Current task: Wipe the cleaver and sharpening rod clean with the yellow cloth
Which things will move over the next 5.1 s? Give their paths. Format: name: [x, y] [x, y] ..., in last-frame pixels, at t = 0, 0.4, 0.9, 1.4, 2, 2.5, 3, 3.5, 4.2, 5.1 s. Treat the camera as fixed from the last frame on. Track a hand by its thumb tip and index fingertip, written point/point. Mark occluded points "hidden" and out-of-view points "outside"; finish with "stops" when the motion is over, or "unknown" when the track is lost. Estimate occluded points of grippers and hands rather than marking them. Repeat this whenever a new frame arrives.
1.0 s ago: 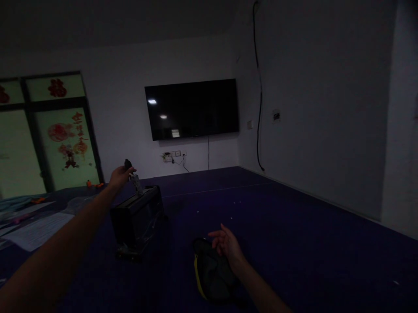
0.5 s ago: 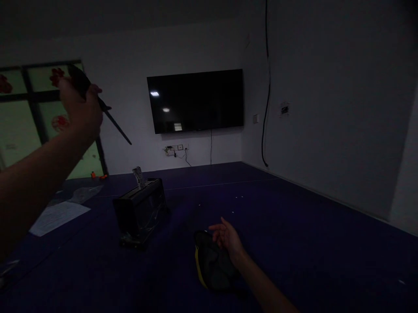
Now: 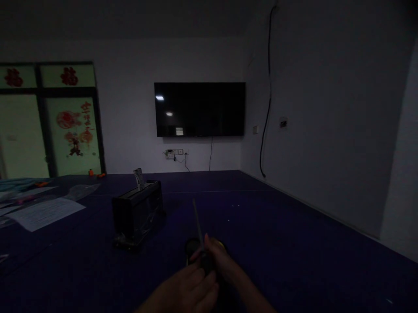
black-handled sharpening rod: [201, 241] [196, 244] [201, 240] [181, 235] [187, 239] [193, 244] [189, 238] [191, 240] stops
yellow and grey cloth: [205, 252] [205, 252] [205, 252] [200, 274] [204, 265] [199, 266] [188, 264] [187, 267] stops
left hand: [211, 293]/[217, 289] [202, 284]/[211, 276] [206, 268]/[206, 265] [186, 246]/[185, 266] [190, 251]/[189, 271] [195, 262]/[195, 284] [191, 255]/[191, 274] [192, 259]/[194, 274] [194, 259]/[195, 269] [193, 258]/[193, 272]

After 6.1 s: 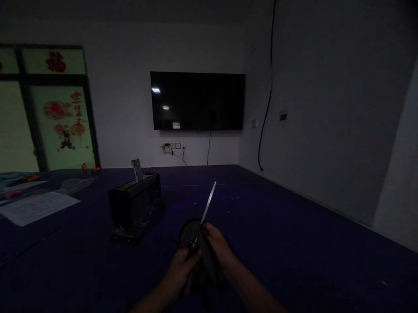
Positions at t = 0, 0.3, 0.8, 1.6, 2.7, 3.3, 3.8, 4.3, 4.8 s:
yellow and grey cloth: [205, 251] [207, 249] [203, 252] [210, 242] [211, 241] [208, 244] [211, 241] [213, 238] hidden
right hand: [198, 229]/[196, 230] [202, 227]/[199, 225] [195, 233]/[193, 233] [207, 222]/[206, 217] [209, 220]/[208, 216] [204, 223]/[202, 222] [211, 220]/[209, 218] [215, 218]/[212, 216] unknown

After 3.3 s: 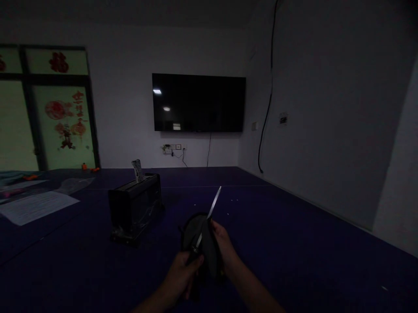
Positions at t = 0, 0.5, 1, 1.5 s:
right hand: [203, 225]/[201, 224] [210, 222]/[208, 220] [214, 220]/[211, 218] unknown

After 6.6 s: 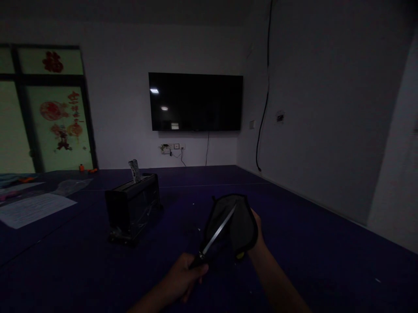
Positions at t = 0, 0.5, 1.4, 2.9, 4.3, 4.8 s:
black-handled sharpening rod: [212, 240] [201, 234] [192, 229] [190, 227] [201, 230] [172, 231]
yellow and grey cloth: hidden hidden [205, 258] [209, 265] [206, 270] [210, 263]
left hand: [209, 265]/[201, 282] [202, 254]/[199, 273] [196, 250]/[195, 265] [195, 247]/[193, 258] [194, 250]/[189, 231] [163, 230]/[163, 232]

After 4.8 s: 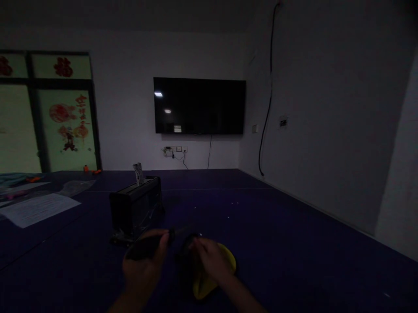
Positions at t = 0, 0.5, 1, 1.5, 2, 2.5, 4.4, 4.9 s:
black-handled sharpening rod: [173, 235] [153, 202] [136, 173] [122, 149] [124, 150] [121, 150] hidden [140, 173]
right hand: [194, 238]/[190, 252] [189, 258]/[190, 267] [190, 258]/[190, 266] [189, 259]/[189, 267] [190, 259]/[190, 268] [190, 260]/[191, 268] stops

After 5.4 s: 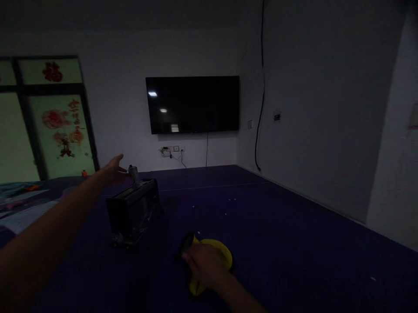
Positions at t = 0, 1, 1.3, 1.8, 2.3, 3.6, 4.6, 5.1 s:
black-handled sharpening rod: [134, 176] [134, 176] [134, 176] [134, 176] [131, 172] [208, 168] [257, 165] [279, 170]
yellow and grey cloth: [207, 262] [199, 292] [200, 291] [201, 286] [199, 286] [205, 289] stops
black knife holder with cleaver: [134, 212] [134, 212] [132, 211] [134, 210] [136, 207] [210, 213] [255, 203] [277, 207]
right hand: [185, 255]/[187, 262] [185, 248]/[189, 253] [186, 248]/[191, 256] [187, 250]/[191, 259] [192, 243]/[193, 251] [230, 188]/[231, 170] [268, 184]/[301, 172] [282, 187]/[329, 182]

